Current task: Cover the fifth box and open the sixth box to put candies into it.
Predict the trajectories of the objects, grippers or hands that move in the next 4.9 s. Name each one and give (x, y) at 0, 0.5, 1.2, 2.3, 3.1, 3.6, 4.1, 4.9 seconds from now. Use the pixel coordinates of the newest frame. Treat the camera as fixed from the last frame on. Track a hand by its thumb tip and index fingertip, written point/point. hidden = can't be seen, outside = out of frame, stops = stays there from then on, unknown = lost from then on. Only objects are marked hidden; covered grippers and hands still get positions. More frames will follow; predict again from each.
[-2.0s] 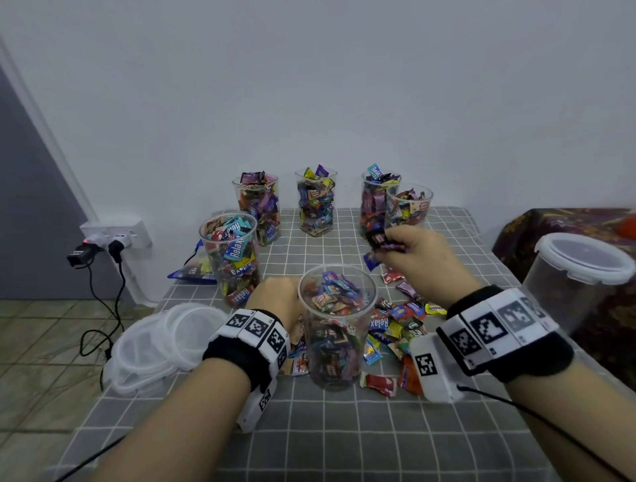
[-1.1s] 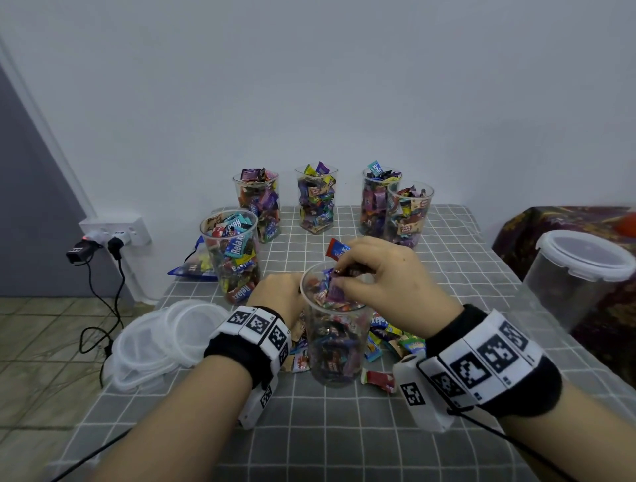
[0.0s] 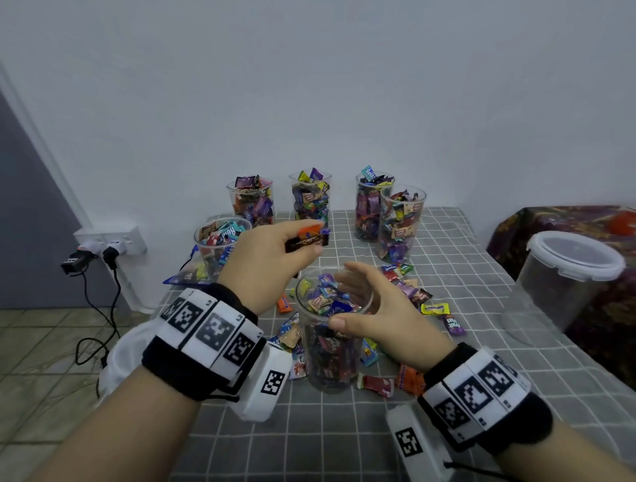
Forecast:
pile of loose wrapped candies: (393, 343) (393, 343) (393, 343) (391, 329) (389, 336) stops
handful of orange and dark candies: (309, 237) (340, 281) (326, 313) stops
handful of tan and brown candies: hidden hidden hidden hidden hidden hidden (398, 315) (374, 256)
left hand: (321, 244)/(325, 219) (345, 283)/(355, 264) (324, 240)/(335, 234) (298, 306)/(298, 298) unknown
right hand: (328, 324)/(341, 261) (329, 322)/(333, 267) (337, 335)/(339, 263) (384, 282)/(383, 262) (405, 348)/(388, 299) (391, 345)/(377, 315) (394, 316)/(385, 310) (366, 260)/(349, 252)

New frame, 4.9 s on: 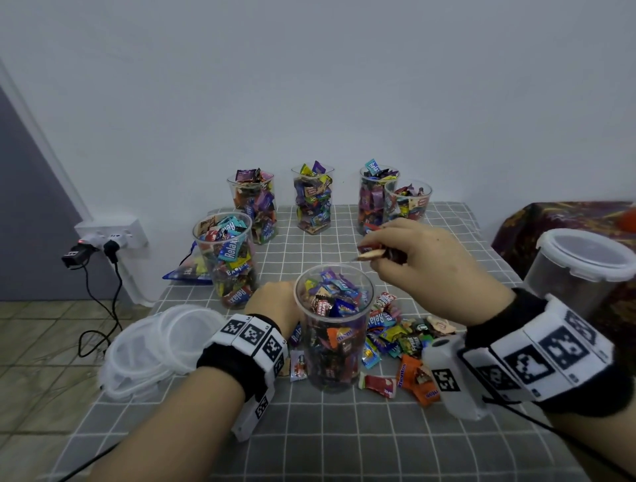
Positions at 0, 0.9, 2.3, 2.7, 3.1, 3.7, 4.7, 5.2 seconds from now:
pile of loose wrapped candies: (394, 336) (394, 336) (394, 336) (394, 336) (396, 344) (388, 342) (394, 365) (394, 365)
handful of tan and brown candies: (378, 254) (321, 306) hidden hidden hidden hidden hidden hidden
handful of yellow and dark candies: hidden hidden hidden hidden hidden hidden (407, 315) (407, 249)
handful of green and blue candies: hidden hidden hidden hidden hidden hidden (288, 317) (282, 304)
left hand: (305, 297)/(301, 299) (305, 301)/(301, 303) (339, 260)/(346, 255) (292, 287)/(300, 269) (295, 358)/(294, 319) (283, 365)/(286, 349) (281, 323)/(295, 315) (279, 301)/(289, 294)
right hand: (370, 258)/(352, 249) (324, 305)/(324, 251) (329, 342)/(340, 275) (388, 339)/(384, 286) (443, 346)/(437, 304) (404, 378)/(392, 322) (423, 329)/(404, 325) (398, 252)/(383, 241)

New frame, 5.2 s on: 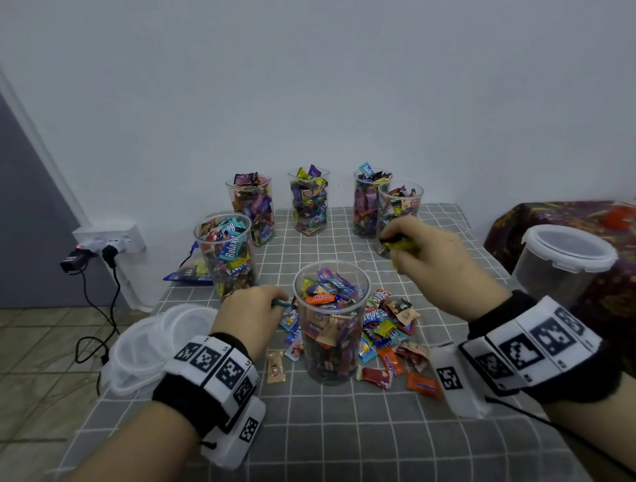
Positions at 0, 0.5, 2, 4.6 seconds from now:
handful of yellow and dark candies: (399, 244) (337, 265) hidden hidden
handful of green and blue candies: (281, 302) (280, 291) (331, 299) (331, 299)
left hand: (278, 297)/(288, 291) (279, 288)/(289, 278) (345, 267)/(365, 256) (292, 305)/(290, 296)
right hand: (391, 248)/(376, 237) (328, 268)/(313, 257) (333, 325)/(336, 272) (381, 293)/(375, 292)

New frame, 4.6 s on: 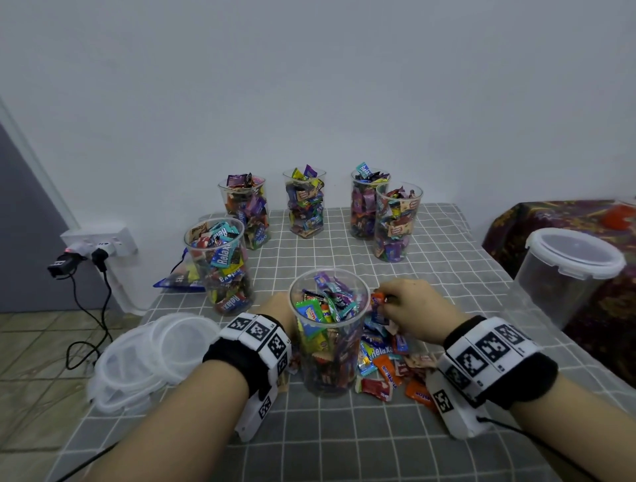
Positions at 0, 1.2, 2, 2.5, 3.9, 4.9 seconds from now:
handful of red and blue candies: (380, 299) (311, 299) (328, 301) hidden hidden hidden
handful of beige and yellow candies: hidden hidden (317, 265) (341, 301) (334, 301) (334, 301)
left hand: (288, 312)/(286, 302) (304, 288)/(300, 292) (320, 269)/(331, 255) (336, 281)/(352, 270) (287, 365)/(297, 326) (287, 341)/(294, 333)
right hand: (380, 300)/(374, 298) (317, 287)/(316, 275) (322, 341)/(340, 264) (323, 338)/(343, 264) (396, 358)/(383, 324) (395, 365)/(381, 361)

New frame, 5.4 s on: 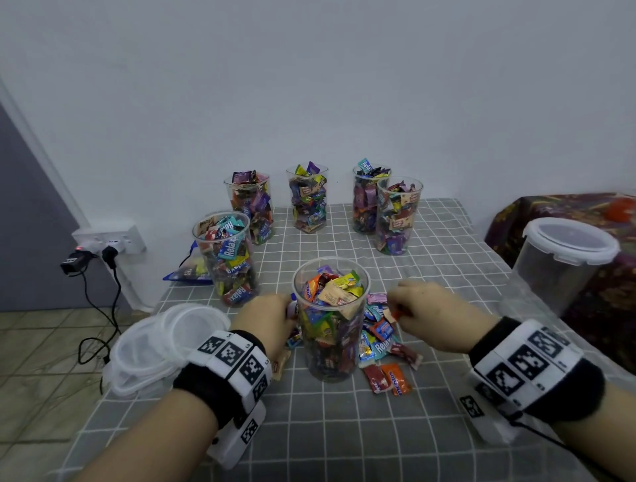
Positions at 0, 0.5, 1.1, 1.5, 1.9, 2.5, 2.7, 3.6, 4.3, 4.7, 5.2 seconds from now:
clear open container of candies: (330, 321) (330, 321) (330, 321) (330, 321) (330, 321) (330, 321) (330, 321) (330, 321) (332, 318) (316, 224) (296, 229)
handful of orange candies: (396, 311) (330, 256) (321, 296) (321, 296) (321, 296) (321, 296) (321, 296) (321, 296) (317, 292) (300, 205) hidden
handful of purple and white candies: (292, 308) (294, 310) (294, 307) (262, 274) (306, 240) (341, 281) (352, 284) (342, 285) (343, 280) (320, 194) (295, 205)
left hand: (294, 306)/(291, 310) (297, 307)/(296, 309) (297, 305)/(297, 302) (274, 270)/(268, 275) (319, 240)/(320, 233) (333, 244)/(338, 228) (348, 269)/(352, 263) (338, 258)/(324, 225) (354, 316)/(320, 249) (334, 216)/(290, 172) (314, 212)/(271, 191)
right hand: (397, 309)/(394, 310) (320, 257)/(316, 258) (324, 304)/(336, 244) (327, 319)/(336, 255) (326, 319)/(336, 256) (329, 320)/(337, 260) (331, 320)/(335, 264) (326, 321)/(337, 266) (402, 369)/(416, 322) (412, 362)/(417, 321) (395, 356)/(416, 320)

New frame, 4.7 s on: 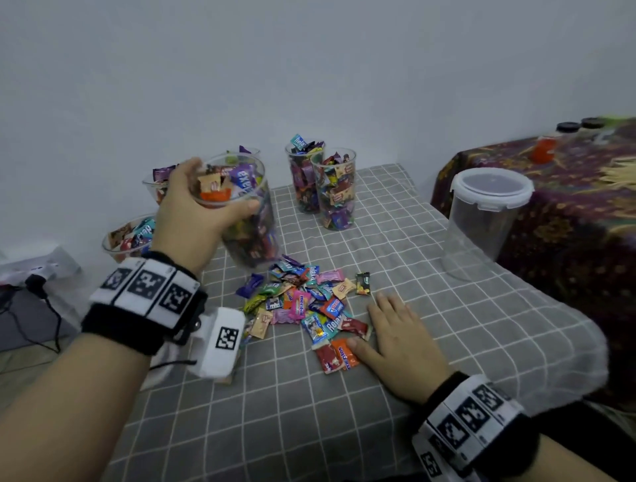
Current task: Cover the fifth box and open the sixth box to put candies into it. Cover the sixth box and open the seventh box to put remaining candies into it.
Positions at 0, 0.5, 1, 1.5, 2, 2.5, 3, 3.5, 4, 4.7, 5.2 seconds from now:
clear open container of candies: (241, 213) (230, 220) stops
empty clear container with white lid: (483, 223) (483, 223) (483, 223) (483, 223) (487, 221) (406, 217) (260, 288) (263, 307) (264, 306) stops
handful of purple and white candies: (240, 179) (226, 195) hidden hidden hidden hidden hidden hidden hidden hidden hidden
left hand: (256, 201)/(200, 159) (246, 199)/(196, 184) (276, 177)/(221, 141) (465, 194)/(409, 150) (521, 214)/(476, 176) (430, 207)/(383, 162) (259, 294)/(251, 225) (268, 333)/(254, 255) (282, 323)/(276, 274) (291, 329)/(276, 277) (286, 332)/(274, 278)
right hand: (354, 337)/(366, 292) (342, 334)/(365, 292) (361, 340)/(369, 292) (453, 330)/(453, 285) (455, 328)/(460, 281) (427, 314)/(450, 279) (376, 323)/(388, 284) (332, 301)/(341, 248) (269, 310)/(248, 272) (258, 294)/(256, 265) (263, 296)/(251, 270)

